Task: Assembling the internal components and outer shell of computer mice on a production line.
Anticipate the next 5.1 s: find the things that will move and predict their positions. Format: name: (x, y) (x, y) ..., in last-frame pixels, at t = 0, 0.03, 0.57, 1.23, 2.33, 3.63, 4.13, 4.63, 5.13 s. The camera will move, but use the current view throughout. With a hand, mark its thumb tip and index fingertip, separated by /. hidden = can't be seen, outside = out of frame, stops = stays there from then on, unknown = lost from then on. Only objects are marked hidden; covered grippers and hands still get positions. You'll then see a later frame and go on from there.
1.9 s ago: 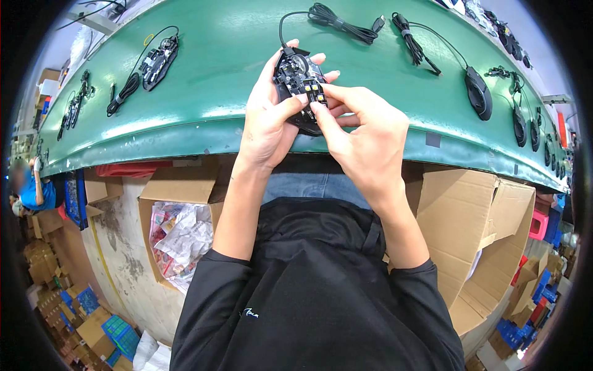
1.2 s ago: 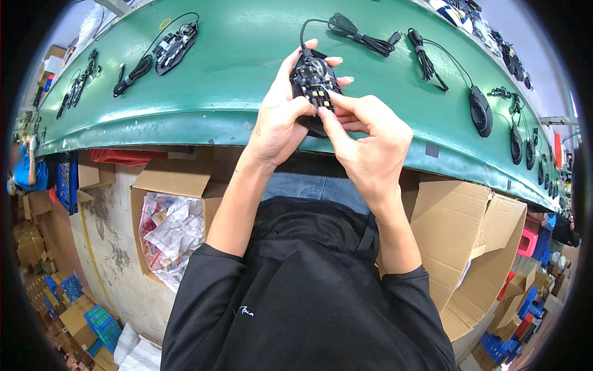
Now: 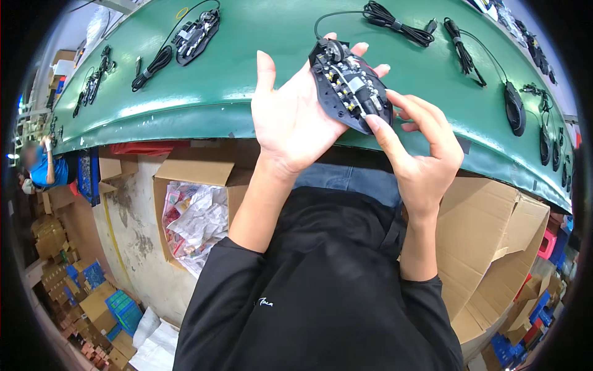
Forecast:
wired mouse base with circuit board: (350, 87) (350, 87) (368, 103) (343, 99) (325, 80) (377, 111) (362, 102) (370, 106) (353, 106)
black mouse top shell: hidden hidden hidden hidden (447, 298) outside (392, 20) (414, 92) (391, 108)
black mouse top shell: hidden hidden hidden hidden (451, 279) outside outside stops
left hand: (262, 49)/(344, 35) (262, 50)/(346, 35) (368, 94)/(370, 54) (347, 106)/(344, 51) (329, 79)/(337, 40) (379, 114)/(383, 65) (331, 60)/(363, 52) (408, 127)/(384, 70) (331, 59)/(377, 48)
right hand: (376, 119)/(394, 93) (377, 120)/(394, 94) (425, 174)/(435, 159) (432, 258)/(453, 247) (455, 290)/(454, 289) outside outside (415, 73)/(436, 61) (380, 131)/(402, 54)

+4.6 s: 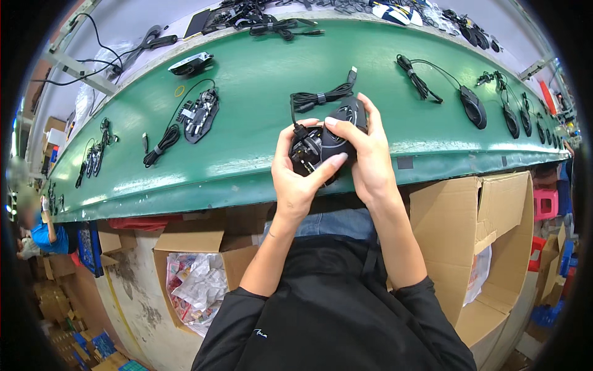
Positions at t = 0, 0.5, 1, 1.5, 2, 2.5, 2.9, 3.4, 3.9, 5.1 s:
wired mouse base with circuit board: (310, 153) (290, 157) (271, 149) (270, 169) (277, 176) (282, 178) (281, 182) (284, 186) (286, 175) (280, 182)
black mouse top shell: (345, 130) (306, 151) (282, 154) (279, 165) (283, 170) (284, 173) (282, 179) (285, 176) (287, 170) (284, 173)
left hand: (343, 159)/(315, 122) (273, 127)/(307, 106) (286, 144)/(293, 109) (261, 144)/(283, 107) (266, 150)/(287, 117) (298, 173)/(299, 125) (312, 178)/(305, 142) (260, 211)/(275, 135) (292, 186)/(277, 150) (267, 184)/(271, 131)
right hand: (334, 117)/(361, 95) (316, 169)/(317, 108) (297, 179)/(295, 110) (294, 190)/(304, 132) (293, 197)/(295, 167) (299, 209)/(299, 180) (298, 206)/(317, 166) (333, 174)/(310, 166) (307, 186)/(310, 159) (307, 206)/(321, 149)

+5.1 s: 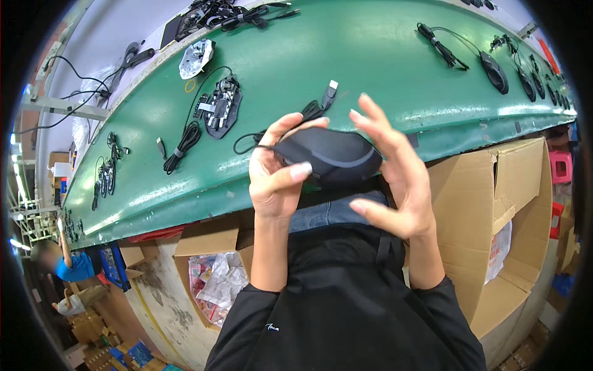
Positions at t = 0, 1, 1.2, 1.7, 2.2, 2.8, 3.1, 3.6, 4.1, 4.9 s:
wired mouse base with circuit board: (324, 165) (318, 186) (292, 191) (383, 51) (425, 78) stops
black mouse top shell: (328, 156) (318, 179) (290, 188) (383, 52) (425, 76) stops
wired mouse base with circuit board: (221, 107) (221, 107) (221, 107) (221, 107) (221, 107) (273, 142) (258, 143) (262, 149) (257, 146) (249, 147)
left hand: (304, 170)/(297, 113) (326, 202)/(318, 151) (296, 189)/(295, 161) (286, 109)/(303, 100) (214, 117)/(198, 114) (217, 125)/(268, 116) (237, 120)/(261, 103) (275, 149)/(242, 110) (273, 146)/(243, 108) (261, 174)/(245, 107)
right hand: (350, 188)/(359, 125) (361, 197)/(354, 151) (349, 198)/(341, 153) (424, 51)/(422, 41) (357, 58)/(363, 49) (266, 136)/(253, 105) (265, 178)/(257, 139) (286, 145)/(279, 117) (282, 155)/(273, 130) (277, 162)/(267, 141)

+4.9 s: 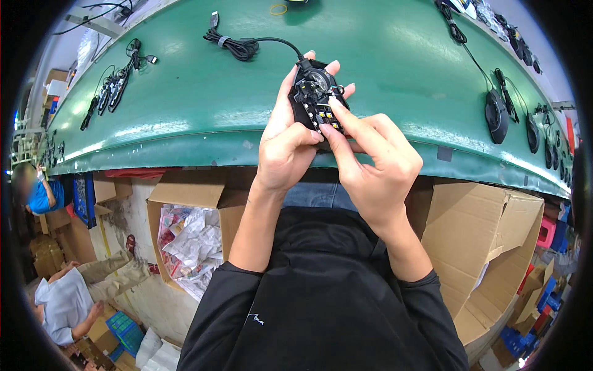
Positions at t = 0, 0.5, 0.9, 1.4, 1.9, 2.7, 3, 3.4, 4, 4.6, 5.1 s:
black mouse top shell: outside outside outside outside outside (348, 77) (324, 108) (294, 113) (258, 108) (258, 129) (278, 158)
wired mouse base with circuit board: (317, 100) (300, 97) (293, 102) (280, 107) (281, 100) (277, 109) (291, 112) (271, 124) (247, 115) (248, 135) (271, 168)
left hand: (316, 136)/(313, 56) (298, 127)/(298, 53) (313, 111)/(301, 56) (296, 98)/(295, 59) (308, 87)/(293, 63) (301, 105)/(299, 67) (319, 112)/(315, 80) (258, 92)/(294, 76) (280, 100)/(275, 65) (273, 112)/(282, 84) (287, 189)/(262, 104)
right hand: (333, 130)/(337, 102) (322, 137)/(310, 105) (311, 131)/(321, 93) (309, 110)/(308, 96) (308, 108)/(313, 98) (371, 76)/(375, 47) (326, 111)/(337, 69) (306, 134)/(319, 78) (279, 152)/(270, 98) (292, 153)/(293, 120) (358, 122)/(320, 135)

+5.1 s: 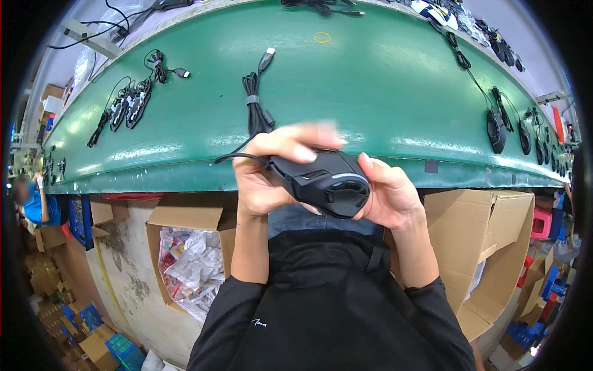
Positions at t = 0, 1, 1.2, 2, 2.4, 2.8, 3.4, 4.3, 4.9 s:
black mouse top shell: (324, 181) (319, 130) (350, 131) (352, 138) (345, 149) (346, 168) (394, 124) (495, 136) (495, 136)
wired mouse base with circuit board: (321, 189) (313, 144) (339, 142) (341, 137) (334, 153) (340, 174) (390, 128) (494, 138) (494, 138)
wired mouse base with circuit board: (139, 104) (139, 104) (139, 104) (139, 104) (139, 104) (139, 104) (139, 104) (245, 122) (270, 132)
yellow rubber band: (322, 38) (322, 38) (322, 38) (322, 38) (322, 38) (322, 38) (322, 38) (369, 46) hidden
left hand: (322, 207)/(301, 134) (309, 130)/(280, 119) (329, 128)/(305, 116) (296, 131)/(311, 98) (304, 138)/(304, 107) (331, 180)/(328, 152) (322, 125)/(353, 115) (250, 116)/(224, 107) (272, 119)/(231, 109)
right hand: (372, 147)/(338, 159) (334, 148)/(346, 116) (356, 150)/(364, 118) (364, 157)/(366, 128) (349, 176)/(362, 138) (352, 193)/(369, 158) (414, 134)/(411, 107) (369, 47)/(368, 47) (419, 62)/(424, 48)

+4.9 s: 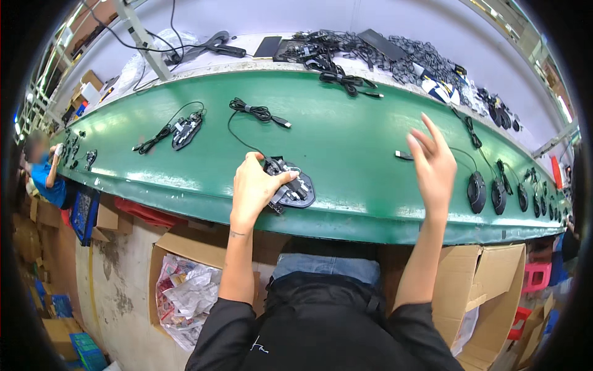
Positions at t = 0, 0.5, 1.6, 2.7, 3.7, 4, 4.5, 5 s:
wired mouse base with circuit board: (289, 184) (352, 188) (349, 195) (351, 200) (352, 194) (350, 196) (349, 197) (366, 204)
left hand: (291, 173)/(258, 158) (344, 168)/(343, 162) (351, 195)/(341, 170) (354, 204)/(350, 171) (352, 211)/(351, 171) (350, 193)/(350, 174) (341, 189)/(347, 174) (354, 205)/(351, 170)
right hand: (414, 134)/(421, 121) (329, 217)/(338, 201) (368, 193)/(372, 186) (361, 215)/(370, 208) (356, 219)/(359, 209) (355, 214)/(365, 193) (349, 202)/(361, 201) (424, 271)/(428, 261)

